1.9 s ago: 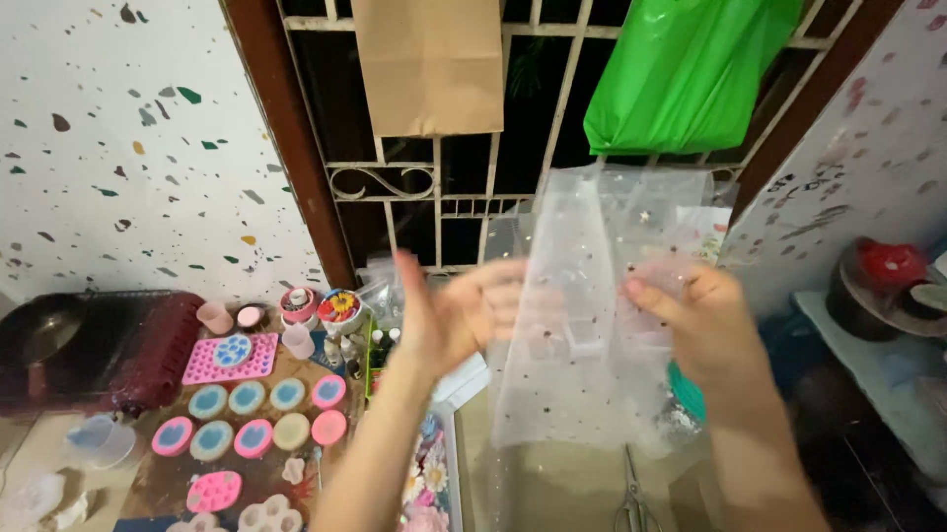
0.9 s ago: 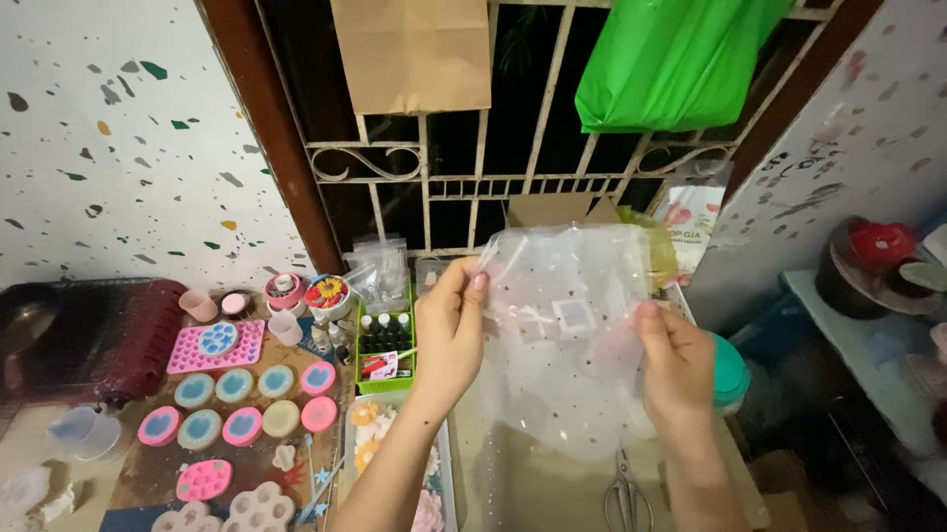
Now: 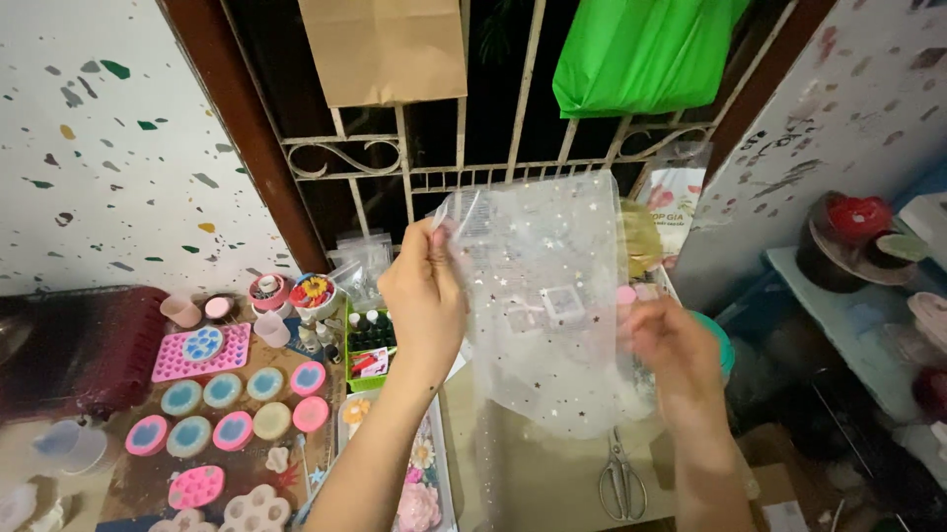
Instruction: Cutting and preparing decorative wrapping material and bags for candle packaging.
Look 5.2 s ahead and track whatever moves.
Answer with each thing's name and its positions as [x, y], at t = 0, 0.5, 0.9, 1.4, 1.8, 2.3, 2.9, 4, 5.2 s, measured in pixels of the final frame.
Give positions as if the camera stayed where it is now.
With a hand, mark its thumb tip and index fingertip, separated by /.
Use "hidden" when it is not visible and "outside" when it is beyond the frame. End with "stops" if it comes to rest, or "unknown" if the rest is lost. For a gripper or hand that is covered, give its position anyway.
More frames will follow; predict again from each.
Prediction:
sheer white tulle with star sequins: [540, 303] [553, 283] [570, 286] [566, 347] [565, 337] [576, 329] [575, 345] [594, 242] [561, 272]
left hand: [439, 233]/[444, 232] [464, 224]/[478, 202] [508, 336]/[513, 238] [484, 378]/[511, 284] [515, 358]/[494, 255] [507, 284]/[500, 291] [509, 266]/[467, 217] [518, 253]/[518, 254] [514, 288]/[533, 228]
right hand: [643, 333]/[638, 329] [622, 349]/[658, 315] [632, 358]/[688, 287] [657, 322]/[665, 309] [649, 311]/[656, 293] [668, 303]/[674, 293] [664, 309]/[691, 270] [662, 260]/[638, 244] [623, 347]/[632, 293]

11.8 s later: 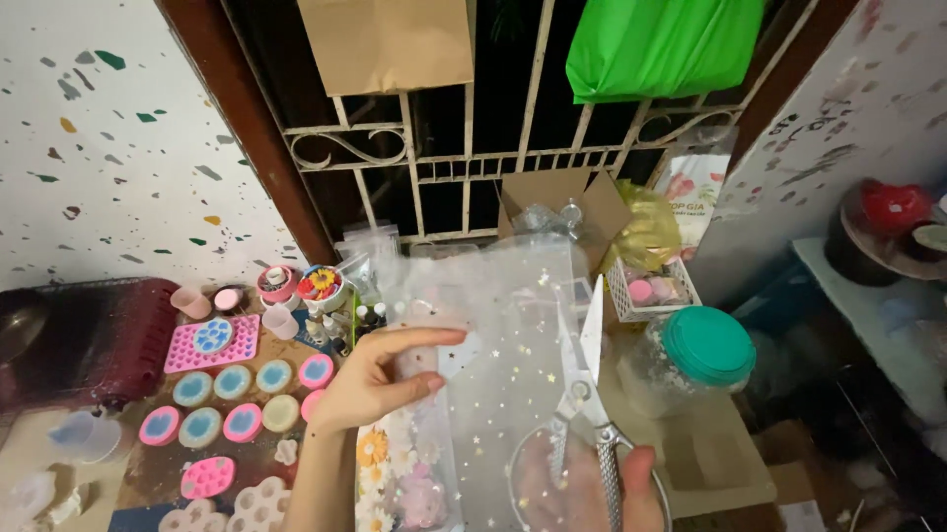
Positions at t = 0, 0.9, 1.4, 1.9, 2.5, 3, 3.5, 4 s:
sheer white tulle with star sequins: [496, 377] [489, 383] [493, 420] [527, 467] [529, 435] [503, 322] [505, 328] [421, 300]
silver metal scissors: [582, 406] [577, 410] [646, 378] [627, 332] [693, 369] [692, 346] [720, 432] [608, 459]
left hand: [434, 381]/[453, 337] [438, 390]/[453, 343] [434, 425]/[461, 384] [475, 455]/[549, 467] [428, 390]/[468, 323] [360, 338]/[468, 288] [466, 320]/[447, 275] [418, 280]/[378, 233]
right hand: [648, 442]/[546, 414] [657, 442]/[533, 469] [703, 413]/[605, 424] [589, 427]/[582, 349] [634, 389]/[653, 367] [606, 354]/[637, 354] [601, 388]/[640, 404] [651, 465]/[644, 448]

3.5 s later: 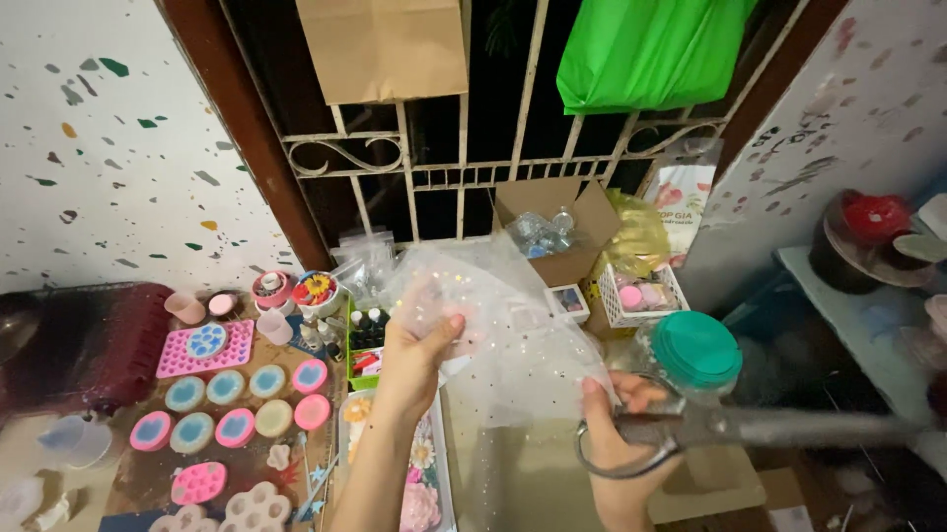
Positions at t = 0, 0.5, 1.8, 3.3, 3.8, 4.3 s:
sheer white tulle with star sequins: [496, 328] [413, 301] [418, 291] [459, 301] [470, 310] [476, 324]
silver metal scissors: [703, 429] [598, 464] hidden [565, 464] [562, 461] [558, 456]
left hand: [457, 319]/[439, 276] [411, 280]/[372, 235] [394, 272]/[380, 226] [439, 297]/[448, 261] [456, 304]/[459, 260] [467, 317]/[469, 271]
right hand: [589, 387]/[626, 402] [641, 469]/[634, 453] unknown

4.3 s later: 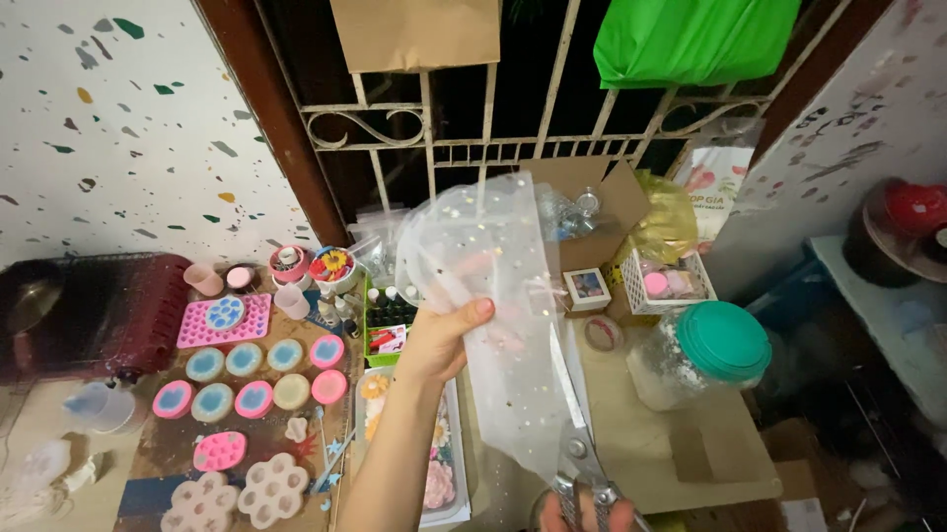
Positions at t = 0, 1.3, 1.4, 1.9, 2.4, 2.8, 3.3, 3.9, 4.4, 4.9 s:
sheer white tulle with star sequins: [496, 313] [528, 377] [526, 380] [380, 396] [543, 419] [535, 398] [548, 391] stops
silver metal scissors: [577, 451] [611, 406] [612, 396] [663, 420] [626, 434] [622, 434] [624, 426] stops
left hand: [488, 307]/[489, 258] [518, 372]/[535, 331] [519, 379]/[541, 337] [381, 387]/[379, 370] [529, 399]/[521, 387] [528, 394]/[502, 383] [533, 429]/[536, 391] [631, 297]/[634, 285] [634, 245]/[639, 234] [636, 243]/[636, 231]
right hand: [619, 509]/outside [677, 458]/[579, 488] [682, 450]/[585, 478] [636, 398]/[642, 432] [615, 440]/[632, 446] [613, 446]/[633, 444] [627, 394]/[629, 380] [657, 237]/[662, 241] [669, 231]/[664, 232] [671, 264]/[667, 259]

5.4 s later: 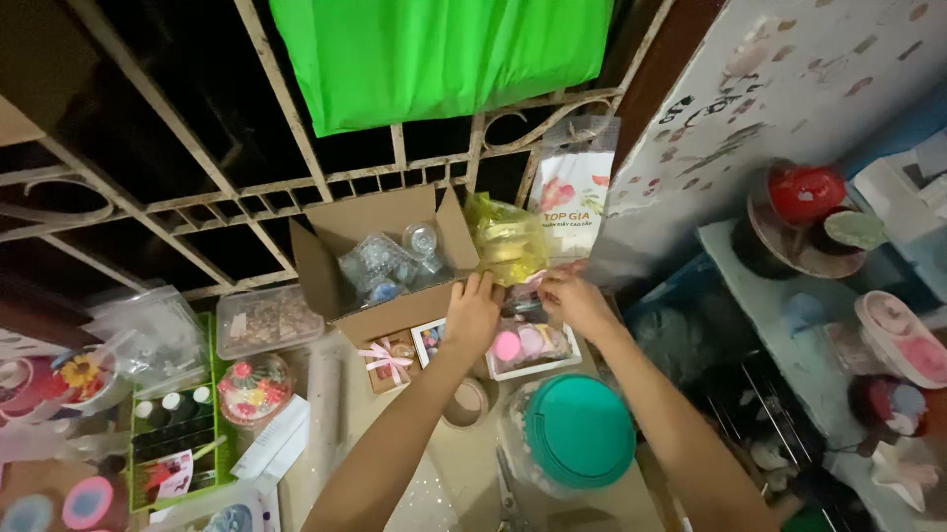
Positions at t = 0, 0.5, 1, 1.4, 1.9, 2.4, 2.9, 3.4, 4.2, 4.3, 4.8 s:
black spool of light blue ribbon: [524, 304] [564, 306] [473, 450] outside [364, 496] [398, 530] outside outside outside stops
left hand: [492, 310]/[495, 291] [513, 331]/[519, 292] [421, 455]/[438, 439] outside [378, 506]/[386, 487] [393, 529]/[403, 524] outside outside outside outside outside/[334, 531]
right hand: [544, 303]/[544, 296] [618, 282]/[611, 274] [542, 505]/[523, 421] outside/[455, 531] outside outside outside [565, 479]/[560, 468] [578, 512]/[593, 500] [585, 510]/[605, 499] [613, 521]/[640, 519]

